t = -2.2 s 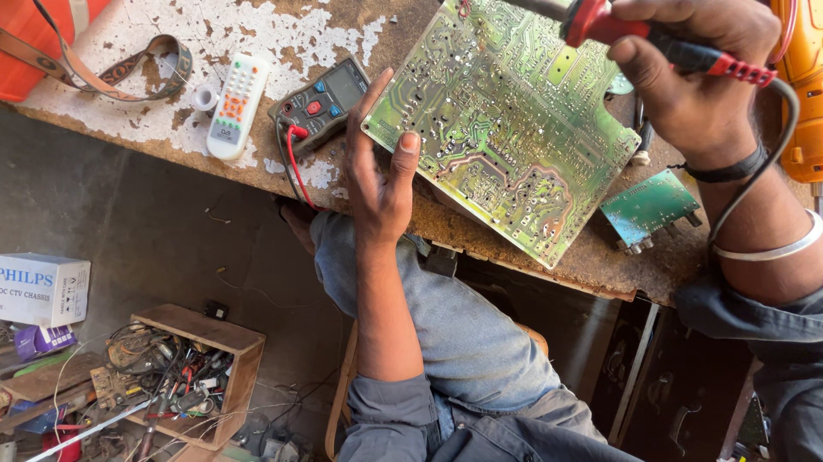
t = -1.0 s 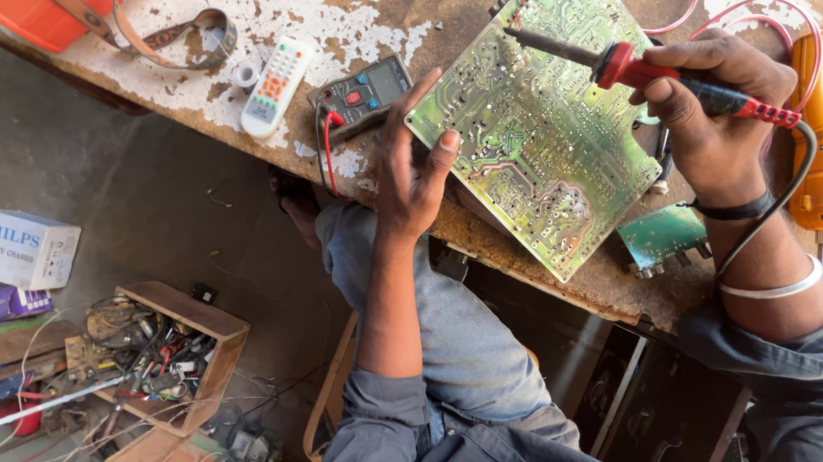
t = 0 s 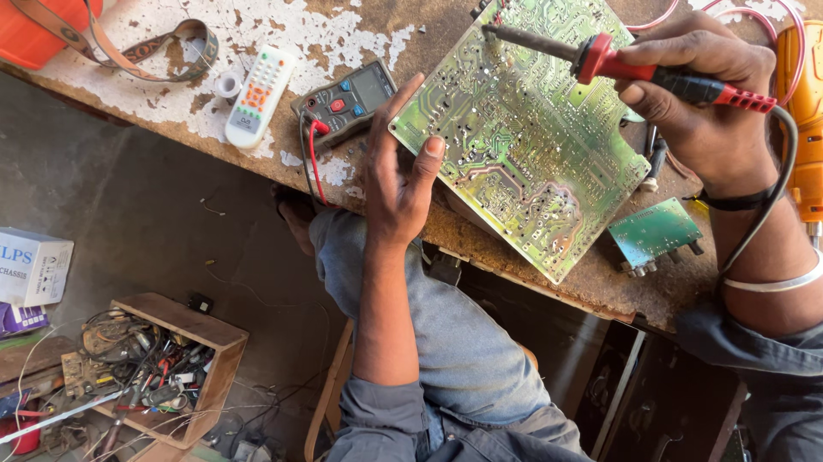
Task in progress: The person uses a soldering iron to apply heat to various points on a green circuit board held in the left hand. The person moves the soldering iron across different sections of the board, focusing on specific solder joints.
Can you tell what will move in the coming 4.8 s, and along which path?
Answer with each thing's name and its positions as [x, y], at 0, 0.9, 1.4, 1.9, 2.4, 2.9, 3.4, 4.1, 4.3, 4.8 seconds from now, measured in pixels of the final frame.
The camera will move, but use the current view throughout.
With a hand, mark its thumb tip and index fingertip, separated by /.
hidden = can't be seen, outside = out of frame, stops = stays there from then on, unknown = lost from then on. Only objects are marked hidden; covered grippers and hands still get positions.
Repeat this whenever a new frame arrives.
right hand: [618, 92]/[626, 59] [608, 107]/[624, 74] [620, 95]/[633, 64] [642, 81]/[649, 55] [628, 93]/[634, 69] [626, 89]/[628, 70] [618, 89]/[625, 65] [627, 88]/[632, 68] stops

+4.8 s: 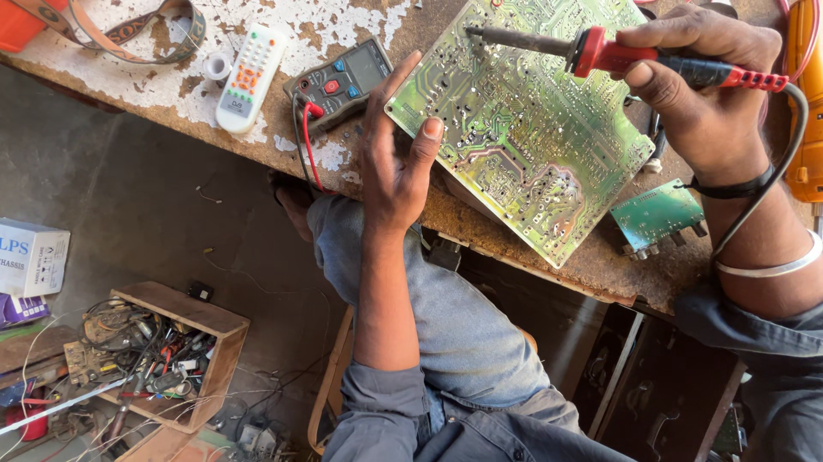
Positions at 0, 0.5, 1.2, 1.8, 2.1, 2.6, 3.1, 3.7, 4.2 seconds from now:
red and black soldering iron: [615, 56] [605, 59] [601, 64] [612, 64] [651, 30] [643, 39] [657, 46] [662, 34] [661, 28]
right hand: [624, 71]/[629, 44] [618, 72]/[621, 46] [609, 79]/[612, 53] [633, 67]/[630, 47] [675, 33]/[654, 29] [670, 34]/[649, 30] [699, 37]/[667, 48] [701, 31]/[666, 45] [697, 24]/[669, 37]

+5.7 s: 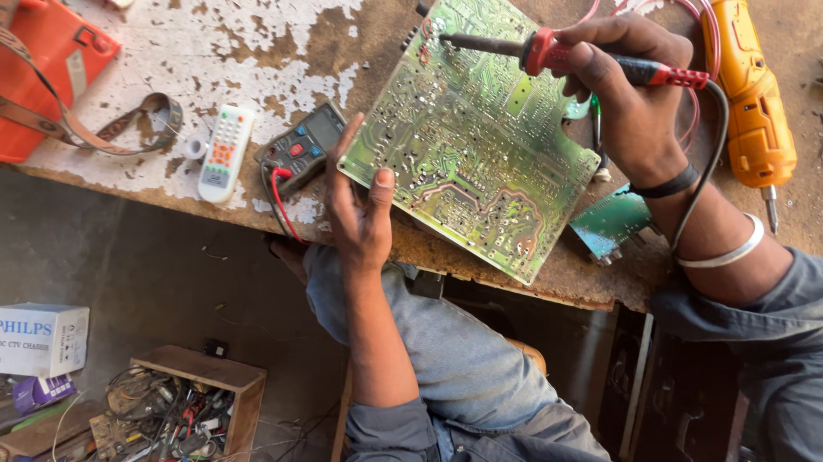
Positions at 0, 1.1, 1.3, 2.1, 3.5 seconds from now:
red and black soldering iron: [559, 56] [550, 64] [545, 69] [545, 67] [558, 38]
right hand: [577, 48]/[565, 43] [553, 82]/[557, 58] [543, 85]/[553, 62] [543, 85]/[552, 60] [571, 55]/[565, 28]

